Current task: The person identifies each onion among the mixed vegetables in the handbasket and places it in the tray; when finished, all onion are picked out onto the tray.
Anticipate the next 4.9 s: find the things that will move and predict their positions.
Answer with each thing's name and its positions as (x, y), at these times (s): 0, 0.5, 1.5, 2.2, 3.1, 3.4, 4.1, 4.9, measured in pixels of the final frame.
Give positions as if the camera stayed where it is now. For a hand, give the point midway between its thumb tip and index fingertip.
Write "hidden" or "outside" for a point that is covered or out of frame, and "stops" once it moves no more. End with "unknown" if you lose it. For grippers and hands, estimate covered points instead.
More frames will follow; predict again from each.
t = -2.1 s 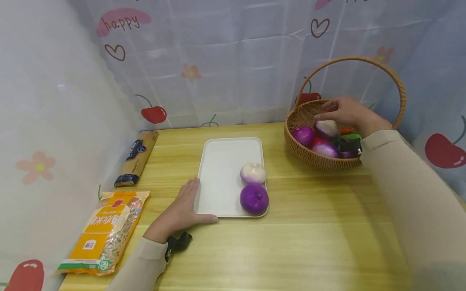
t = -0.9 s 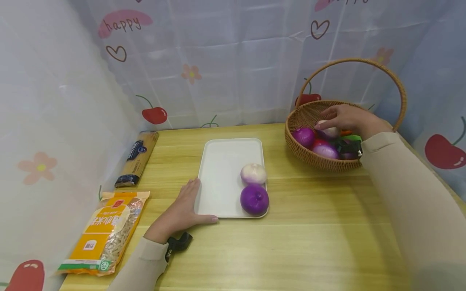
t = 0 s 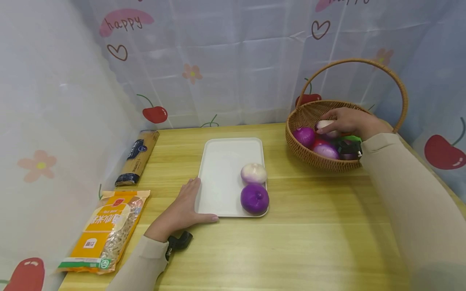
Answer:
white onion with purple base: (328, 128) (328, 127) (326, 124) (321, 121) (298, 116) (289, 117) (266, 131) (253, 144)
right hand: (320, 126) (321, 126) (319, 122) (314, 118) (292, 115) (283, 117) (262, 131) (249, 144)

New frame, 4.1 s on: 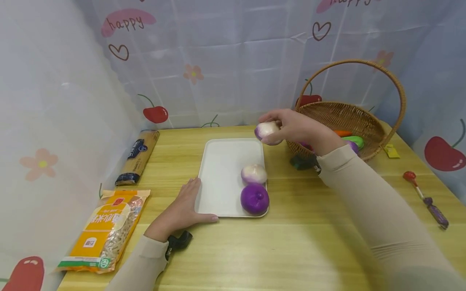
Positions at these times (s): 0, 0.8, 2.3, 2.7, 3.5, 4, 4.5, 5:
white onion with purple base: (267, 132) (255, 144) (252, 152) stops
right hand: (263, 132) (250, 144) (248, 150) stops

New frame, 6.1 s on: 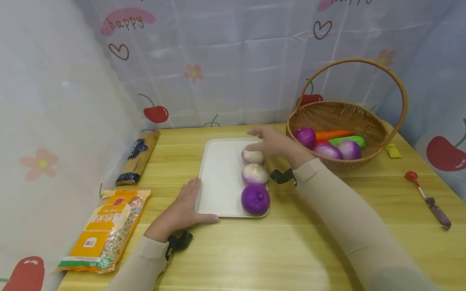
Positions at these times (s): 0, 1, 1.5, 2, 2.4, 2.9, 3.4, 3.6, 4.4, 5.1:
right hand: (248, 141) (277, 117) (291, 115) (297, 116) (302, 116) (307, 116) (309, 119) (308, 120) (307, 124) (305, 126)

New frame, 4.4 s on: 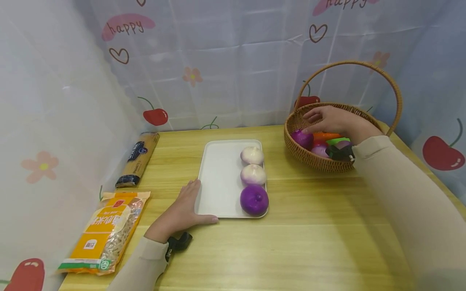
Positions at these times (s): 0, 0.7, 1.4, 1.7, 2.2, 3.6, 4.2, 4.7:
right hand: (304, 125) (302, 127) (302, 130) (302, 130) (302, 133) (298, 136) (300, 131) (301, 128)

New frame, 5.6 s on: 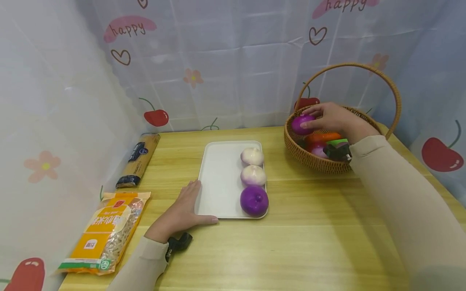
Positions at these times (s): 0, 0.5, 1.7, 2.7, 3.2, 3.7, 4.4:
magenta-purple onion: (303, 124) (302, 119) (267, 130) (233, 161) (224, 179) (221, 190) (220, 197)
right hand: (303, 121) (303, 115) (269, 127) (233, 159) (223, 177) (220, 189) (219, 195)

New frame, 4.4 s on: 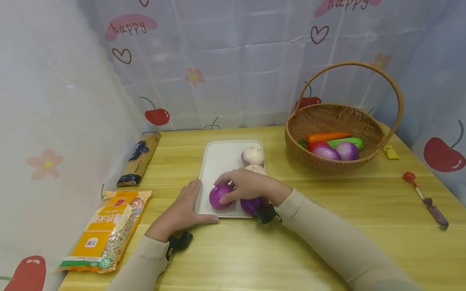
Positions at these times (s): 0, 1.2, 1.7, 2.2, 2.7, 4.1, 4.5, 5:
right hand: (220, 194) (221, 186) (223, 181) (228, 170) (246, 152) (313, 126) (328, 124) (335, 123)

